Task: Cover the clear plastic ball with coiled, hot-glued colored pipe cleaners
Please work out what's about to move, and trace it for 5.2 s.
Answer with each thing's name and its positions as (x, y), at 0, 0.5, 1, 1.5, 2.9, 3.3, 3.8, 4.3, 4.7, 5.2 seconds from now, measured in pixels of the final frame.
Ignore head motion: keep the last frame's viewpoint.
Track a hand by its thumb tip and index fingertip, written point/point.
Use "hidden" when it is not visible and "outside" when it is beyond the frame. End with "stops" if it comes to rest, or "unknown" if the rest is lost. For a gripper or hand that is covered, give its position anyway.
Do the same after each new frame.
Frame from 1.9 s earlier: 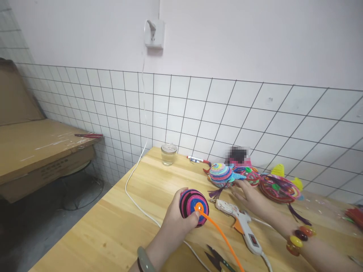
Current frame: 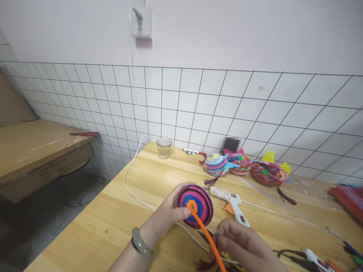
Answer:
ball wrapped in colored pipe cleaners with an orange tail: (195, 206) (198, 208) (202, 221) (204, 231) (209, 243) (212, 245) (212, 240) (210, 232) (209, 230) (208, 228)
small dark pin: (216, 234) (212, 218) (211, 220) hidden hidden hidden hidden hidden hidden hidden
left hand: (194, 211)/(196, 187) (205, 216)/(199, 190) (207, 225)/(201, 195) (208, 236)/(209, 216) (211, 236)/(214, 217) (211, 243)/(215, 208) (214, 241)/(218, 220) (217, 230)/(214, 211) (215, 230)/(214, 212) (213, 229)/(212, 211)
right hand: (215, 238)/(217, 248) (213, 217)/(213, 229) (219, 226)/(209, 227) (221, 233)/(206, 230) (218, 223)/(209, 216) (220, 227)/(214, 236) (223, 228)/(208, 224) (228, 235)/(208, 225) (230, 234)/(209, 222) (230, 232)/(214, 207)

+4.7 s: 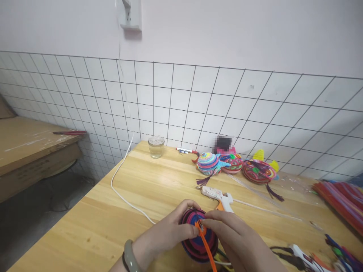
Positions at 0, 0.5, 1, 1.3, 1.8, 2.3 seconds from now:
ball wrapped in colored pipe cleaners with an orange tail: (199, 234) (198, 232) (186, 211) (180, 200) (172, 194) (175, 195)
left hand: (205, 234)/(204, 215) (203, 233)/(203, 213) (186, 208)/(186, 194) (179, 197)/(178, 184) (164, 188)/(167, 175) (171, 193)/(171, 179)
right hand: (220, 237)/(199, 226) (220, 235)/(204, 210) (235, 220)/(236, 230) (232, 237)/(225, 236) (233, 212)/(234, 218) (221, 204)/(222, 211)

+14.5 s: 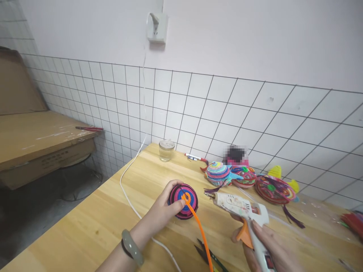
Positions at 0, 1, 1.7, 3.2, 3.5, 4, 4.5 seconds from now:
ball wrapped in colored pipe cleaners with an orange tail: (183, 201) (191, 209) (203, 231) (206, 235) (206, 232) (204, 232) (203, 235)
white hot glue gun with orange trigger: (251, 215) (241, 221) stops
left hand: (185, 200)/(184, 185) (193, 209)/(190, 191) (204, 241)/(208, 211) (216, 241)/(210, 222) (218, 252)/(213, 220) (210, 247)/(209, 217) (211, 251)/(211, 223)
right hand: (247, 217)/(233, 234) (224, 230)/(221, 236) (223, 243)/(215, 247) (224, 249)/(218, 254) (222, 246)/(215, 252) (220, 247)/(212, 250) (219, 249)/(211, 241)

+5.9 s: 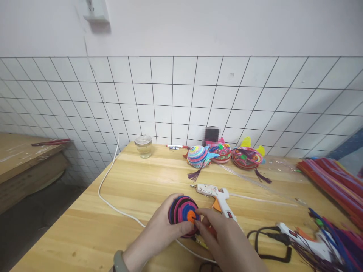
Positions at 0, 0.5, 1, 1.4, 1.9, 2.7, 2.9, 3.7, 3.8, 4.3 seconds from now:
ball wrapped in colored pipe cleaners with an orange tail: (184, 216) (184, 215) (183, 215) (185, 216) (185, 219) (185, 224) (184, 224) (184, 224) (184, 223) (182, 220)
small dark pin: (194, 218) (192, 219) (191, 218) (194, 219) (193, 223) (193, 226) (192, 225) (191, 224) (192, 225) (190, 222)
left hand: (195, 226)/(190, 202) (191, 221)/(188, 198) (188, 222)/(184, 195) (193, 230)/(188, 198) (192, 214)/(191, 200) (186, 206)/(190, 202) (189, 211)/(191, 205) (185, 205)/(190, 206) (187, 207)/(191, 205) (189, 209)/(188, 204)
right hand: (198, 220)/(191, 217) (197, 222)/(190, 219) (196, 223)/(189, 218) (197, 223)/(191, 222) (196, 225)/(191, 227) (196, 225)/(192, 235) (195, 226)/(191, 232) (194, 224)/(191, 230) (193, 225)/(191, 230) (190, 227)/(191, 224)

